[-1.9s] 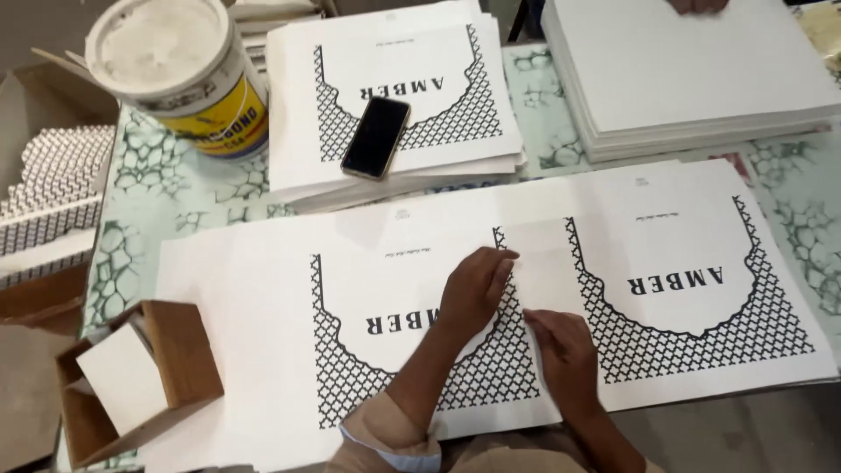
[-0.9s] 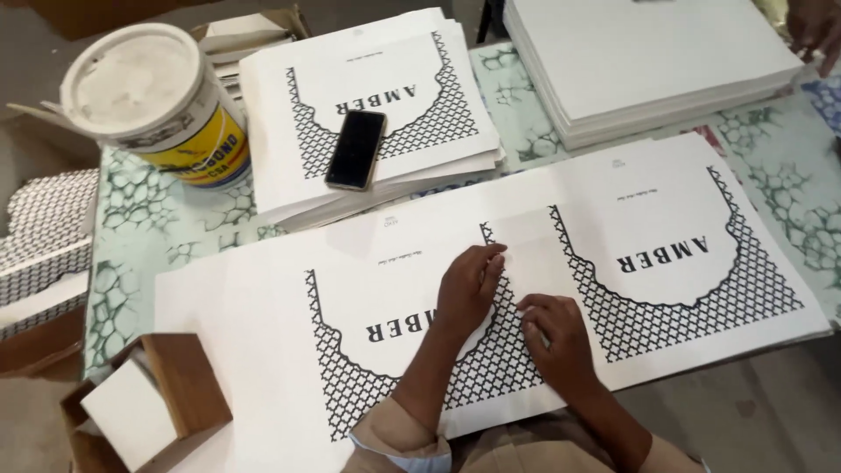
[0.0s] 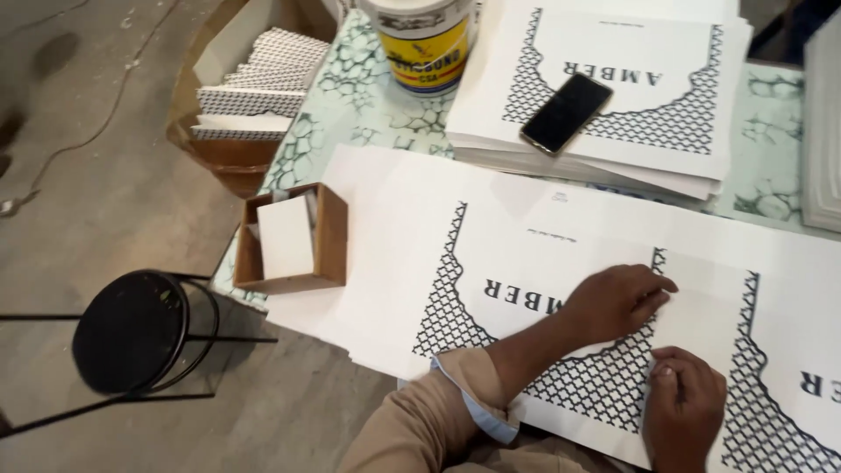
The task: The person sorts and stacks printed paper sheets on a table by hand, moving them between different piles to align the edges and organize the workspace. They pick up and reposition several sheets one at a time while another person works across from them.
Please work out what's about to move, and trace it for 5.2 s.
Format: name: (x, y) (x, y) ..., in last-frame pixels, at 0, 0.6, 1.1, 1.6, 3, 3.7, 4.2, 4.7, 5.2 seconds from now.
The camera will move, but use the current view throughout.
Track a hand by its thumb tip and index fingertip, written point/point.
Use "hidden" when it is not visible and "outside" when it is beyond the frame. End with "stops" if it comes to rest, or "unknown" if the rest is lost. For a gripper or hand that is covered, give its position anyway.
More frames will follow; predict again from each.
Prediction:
left hand: (662, 299)/(669, 291) (659, 296)/(662, 291) (662, 296)/(666, 293) (665, 298)/(668, 295) (657, 300)/(668, 289) (662, 308)/(700, 293) (654, 326)/(715, 316) (673, 319)/(706, 313) (667, 275)/(665, 265)
right hand: (663, 371)/(653, 375) (659, 357)/(653, 363) (660, 356)/(659, 358) (659, 361)/(653, 370) (663, 358)/(656, 357) (672, 369)/(671, 354) (678, 371)/(680, 354) outside outside

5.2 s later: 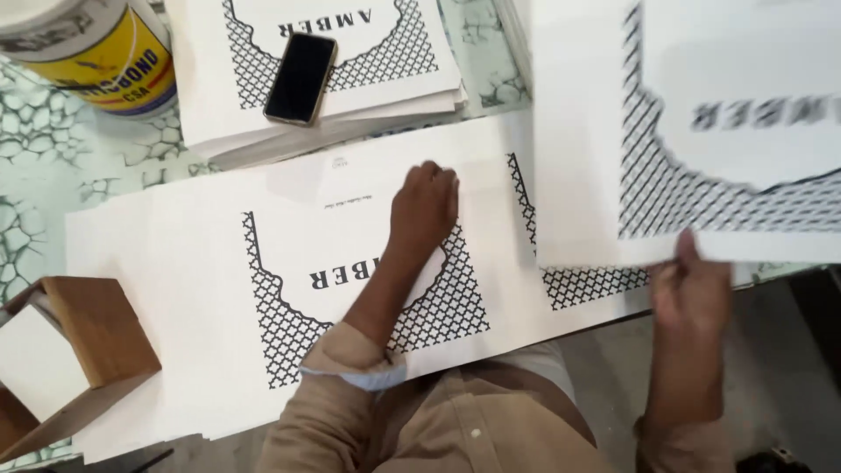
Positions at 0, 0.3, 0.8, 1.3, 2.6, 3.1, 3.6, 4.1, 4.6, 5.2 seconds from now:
white AMBER printed paper sheet: (710, 125) (620, 207) (601, 213) (603, 214) (583, 216) (587, 216) (592, 209) (610, 199) (603, 201) (606, 205)
left hand: (457, 189)/(453, 181) (452, 184)/(451, 162) (459, 181)/(452, 151) (464, 189)/(450, 156) (462, 190)/(448, 155) (462, 191)/(447, 156) (462, 190)/(448, 156) (463, 178)/(448, 144) (456, 166)/(438, 130) (467, 171)/(450, 133)
right hand: (694, 232)/(707, 210) (636, 298)/(640, 279) (629, 305)/(629, 285) (631, 306)/(630, 282) (516, 361)/(510, 337) (513, 357)/(509, 340) (516, 358)/(510, 339) (514, 349)/(511, 330) (506, 354)/(508, 328) (504, 356)/(507, 330)

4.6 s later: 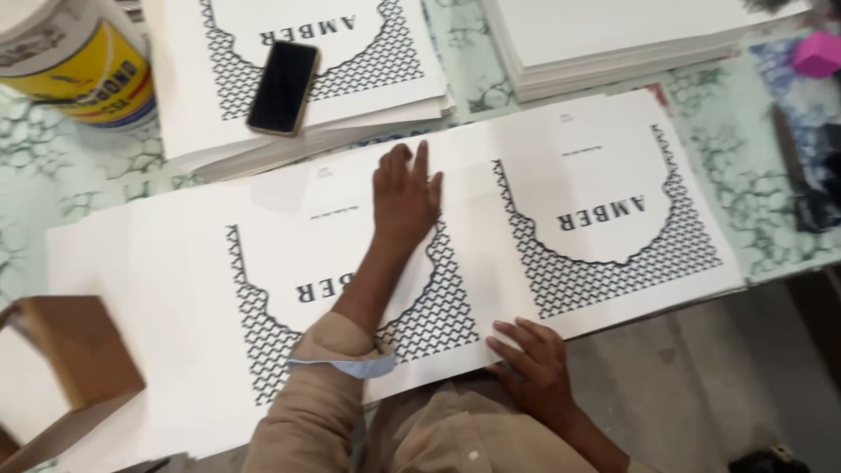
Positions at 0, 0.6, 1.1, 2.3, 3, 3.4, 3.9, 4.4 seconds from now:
white AMBER printed paper sheet: (292, 53) (292, 53) (292, 53) (314, 31) outside outside (330, 265) (324, 280)
left hand: (441, 180)/(422, 146) (451, 185)/(434, 148) (467, 250)/(429, 196) (366, 132)/(357, 95) (276, 60)/(282, 69) outside (397, 407)/(401, 374) (408, 401)/(406, 381)
right hand: (491, 367)/(493, 341) (490, 370)/(492, 343) (491, 372)/(494, 339) (433, 220)/(448, 181) (433, 228)/(446, 193) (437, 225)/(449, 190) (473, 228)/(456, 210) (443, 259)/(464, 215)

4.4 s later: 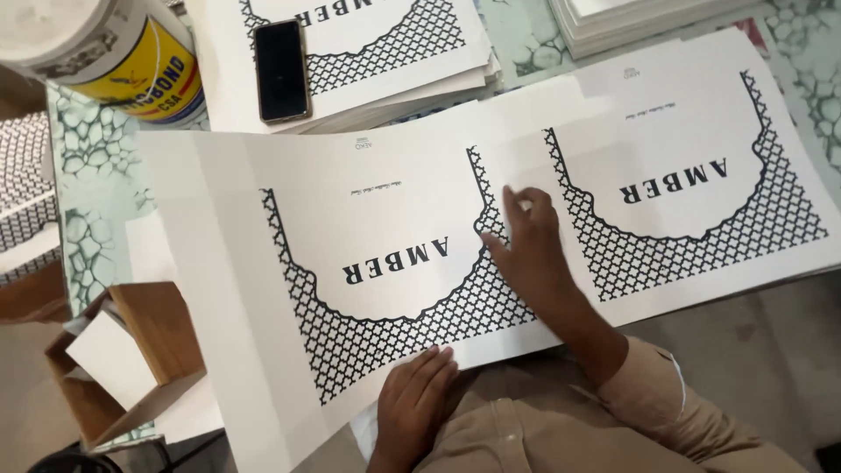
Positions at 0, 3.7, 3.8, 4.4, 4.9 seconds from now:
white AMBER printed paper sheet: (361, 269) (459, 229) stops
right hand: (486, 236)/(508, 188) (470, 248)/(494, 199) (467, 247)/(493, 198) (473, 256)/(496, 208) (473, 254)/(497, 207)

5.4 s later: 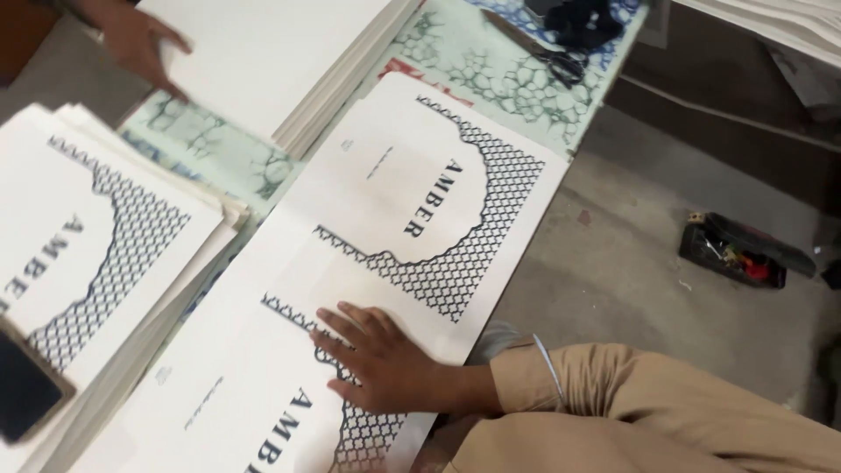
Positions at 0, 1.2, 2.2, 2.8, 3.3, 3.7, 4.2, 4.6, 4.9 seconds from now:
white AMBER printed paper sheet: (256, 414) (256, 414) (256, 414) (256, 414) outside outside outside outside outside
left hand: (337, 370)/(331, 335) (338, 351)/(302, 315) (310, 335)/(310, 329) (245, 339)/(250, 325) (271, 342)/(236, 315) (265, 341)/(234, 314) (260, 336)/(233, 315) (266, 339)/(235, 319) (260, 341)/(229, 321)
right hand: (337, 383)/(317, 333) (355, 394)/(331, 345) (355, 364)/(347, 314) (325, 358)/(320, 308) (325, 470)/(287, 449) (331, 341)/(312, 302) (270, 314)/(254, 276) (431, 416)/(397, 390) (483, 428)/(455, 420)

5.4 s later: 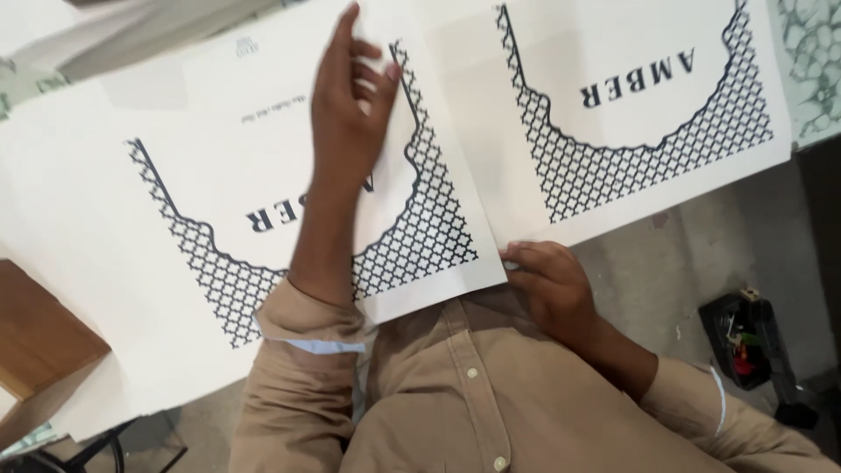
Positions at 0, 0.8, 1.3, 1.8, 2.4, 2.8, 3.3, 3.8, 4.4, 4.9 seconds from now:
left hand: (397, 70)/(365, 16) (395, 89)/(388, 35) (399, 75)/(397, 40) (403, 67)/(407, 44) (414, 67)/(405, 73) (412, 65)/(402, 67) (400, 64)/(396, 49) (404, 74)/(405, 59) stops
right hand: (529, 272)/(518, 268) (415, 109)/(431, 29) (400, 61)/outside (401, 67)/(402, 11) (398, 72)/(395, 41) (399, 70)/(397, 44) (406, 66)/(407, 16) (415, 60)/(416, 17) stops

